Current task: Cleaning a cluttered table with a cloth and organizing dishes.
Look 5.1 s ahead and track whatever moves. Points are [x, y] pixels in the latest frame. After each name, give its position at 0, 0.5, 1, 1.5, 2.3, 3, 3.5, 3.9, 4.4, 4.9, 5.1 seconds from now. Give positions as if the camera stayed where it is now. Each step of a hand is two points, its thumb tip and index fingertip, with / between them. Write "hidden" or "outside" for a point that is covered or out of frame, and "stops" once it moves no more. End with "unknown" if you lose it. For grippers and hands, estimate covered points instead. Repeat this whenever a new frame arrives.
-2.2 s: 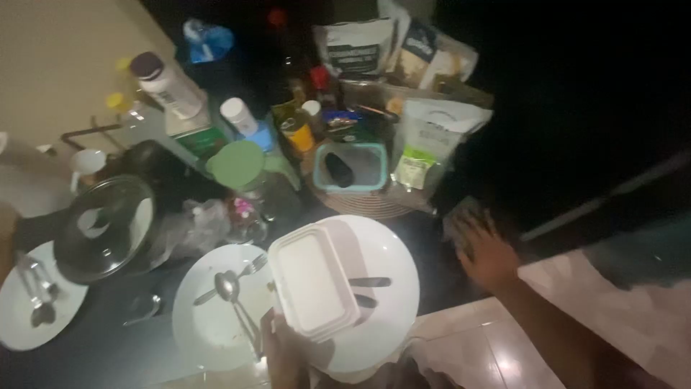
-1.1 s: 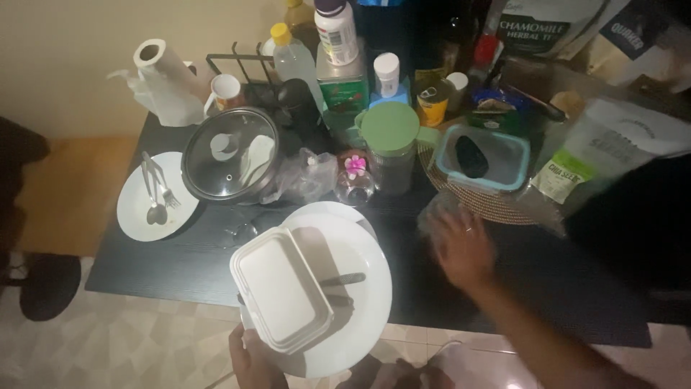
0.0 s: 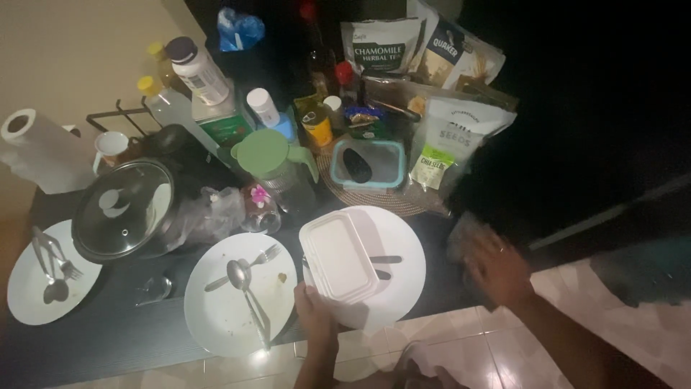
dark grey cloth: [473, 251] [472, 260] [471, 241] [475, 247] [34, 358] [77, 353] [22, 382] outside [78, 345] [65, 354] [84, 340]
white plate with takeout box: [364, 267] [366, 264] [363, 262] [360, 254] stops
left hand: [309, 289]/[312, 281] [311, 282]/[308, 276] [308, 275]/[301, 270] [306, 307]/[299, 294] outside/[65, 378] [101, 341]/[91, 315] [47, 376]/[39, 349] [19, 384]/[0, 362] [92, 356]/[100, 320] [80, 363]/[72, 328] [100, 352]/[95, 318]
right hand: [466, 264]/[462, 238] [462, 272]/[455, 241] [458, 253]/[458, 225] [473, 254]/[470, 235] [45, 378]/[16, 360] [115, 352]/[116, 347] [134, 330]/[127, 327] [128, 343]/[123, 336] [120, 370]/[118, 360] [75, 320]/[111, 270] [85, 318]/[117, 273]

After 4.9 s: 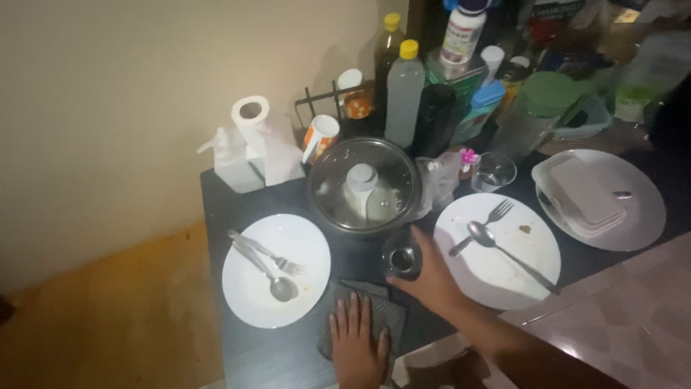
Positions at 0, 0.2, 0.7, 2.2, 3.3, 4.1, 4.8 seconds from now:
dark grey cloth: [365, 322] [376, 308] [399, 274] [402, 285] [367, 294] [376, 304] [346, 268]
white deep plate: [276, 270] [276, 270] [276, 270] [276, 270] [276, 270] [272, 297] [260, 351]
clear drinking glass: [403, 257] [408, 259] [590, 207] hidden hidden hidden hidden
left hand: [384, 329]/[361, 297] [398, 317]/[376, 286] [419, 281]/[399, 256] [421, 303]/[408, 274] [250, 321]/[245, 320] [246, 351]/[243, 341] outside
right hand: [391, 280]/[415, 227] [401, 277]/[421, 230] [598, 219]/[635, 186] [444, 305]/[431, 282] [343, 339]/[337, 295] [363, 337]/[345, 308] [327, 294]/[316, 266]

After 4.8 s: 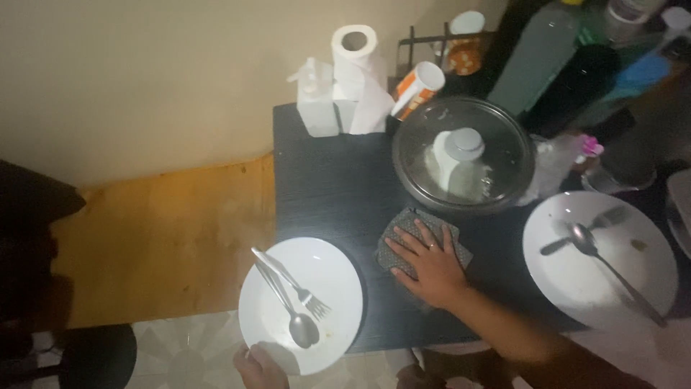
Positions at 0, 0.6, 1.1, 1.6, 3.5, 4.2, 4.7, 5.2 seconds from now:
dark grey cloth: [423, 249] [340, 175] [345, 284] [405, 300] outside [669, 283] [591, 256] [626, 269]
white plate with food scrap and cutlery: [600, 260] [600, 260] [600, 260] [600, 260] [600, 260] [532, 289] [518, 291] [504, 292]
white deep plate: [300, 306] [263, 327] [225, 349] [291, 288] [380, 250] stops
right hand: [395, 272]/[388, 238] [307, 189]/[304, 162] [323, 327]/[307, 303] [389, 340]/[375, 313] outside outside [607, 280]/[582, 247] [641, 288]/[624, 249]

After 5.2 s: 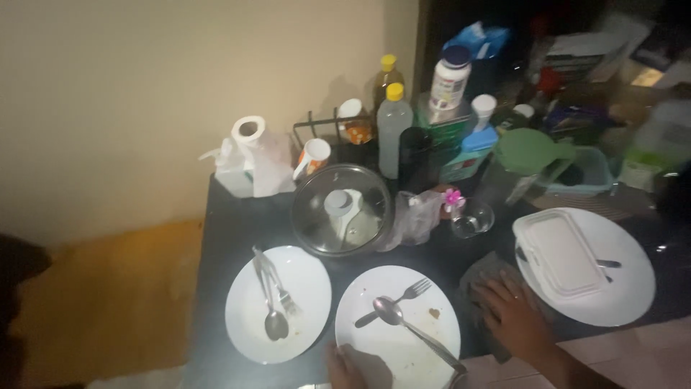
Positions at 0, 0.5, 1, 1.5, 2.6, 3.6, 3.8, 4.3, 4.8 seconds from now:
white plate with food scrap and cutlery: [397, 330] [399, 307] stops
clear drinking glass: [672, 240] [672, 240] [672, 240] [672, 240] outside [440, 265] [410, 276] [366, 286] [397, 294]
clear drinking glass: [472, 218] [472, 218] [474, 220] [482, 239] [488, 257] [424, 291] [406, 296] [362, 305] [337, 295]
left hand: [343, 345]/[340, 336] [355, 315]/[340, 307] [355, 324]/[336, 312] [434, 301]/[406, 271] [519, 281]/[473, 242] [449, 312]/[410, 277] [430, 313]/[392, 278] [379, 320]/[347, 283] [356, 318]/[316, 283]
right hand: [487, 316]/[475, 283] [488, 273]/[501, 245] [460, 237]/[488, 205] [473, 258]/[500, 224] outside [462, 301]/[439, 241] [440, 299]/[399, 265] [373, 301]/[341, 277] [380, 331]/[400, 267]

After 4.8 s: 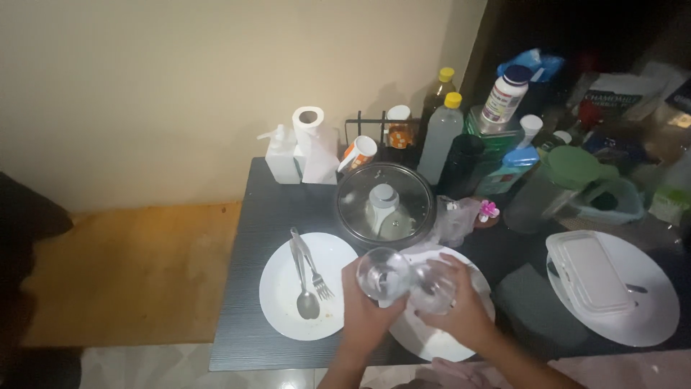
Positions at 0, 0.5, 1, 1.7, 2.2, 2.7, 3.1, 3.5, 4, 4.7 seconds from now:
clear drinking glass: [431, 286] [430, 303] stops
clear drinking glass: [383, 274] [433, 295] [427, 304] stops
metal spoon and fork pair: [307, 274] [307, 274] [307, 274] [307, 274] [300, 272] [299, 289] [316, 274] [363, 272] [479, 266] [450, 296]
left hand: [406, 295]/[369, 258] [451, 322]/[426, 272] [445, 330]/[420, 277] [411, 311]/[390, 276] [288, 258]/[302, 246] [290, 263]/[302, 256] [289, 273]/[291, 270] [361, 302]/[359, 301] [499, 320]/[493, 300] [397, 324]/[391, 314]
right hand: [419, 315]/[443, 257] [422, 321]/[442, 274] [426, 330]/[443, 277] [455, 325]/[460, 291] [479, 300]/[477, 288] [460, 276]/[459, 271] [427, 254]/[422, 250] [406, 294]/[397, 279] [494, 292]/[478, 285] [468, 312]/[464, 301]

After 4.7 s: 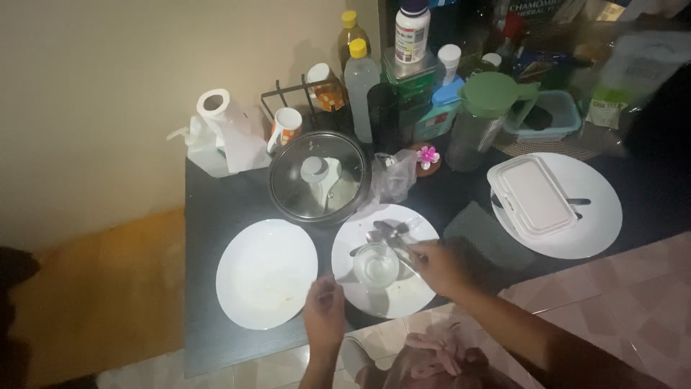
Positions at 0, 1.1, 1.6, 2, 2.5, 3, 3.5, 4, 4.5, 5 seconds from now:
white plate with takeout box: [556, 205] [556, 205] [556, 205] [548, 203] [559, 197] [557, 199] [558, 198] [573, 193] [520, 201] [422, 248]
white plate with food scrap and cutlery: [387, 260] [387, 260] [387, 258] [387, 257] [387, 255] [371, 270] [321, 283] [272, 266] [261, 262] [262, 259]
right hand: [411, 257]/[408, 247] [461, 250]/[456, 238] [590, 229]/[594, 218] [580, 248]/[585, 246] [597, 237]/[599, 237] [578, 254]/[596, 251] [584, 253]/[580, 242] [606, 244]/[606, 248] [573, 264]/[571, 254] [482, 262]/[490, 259]

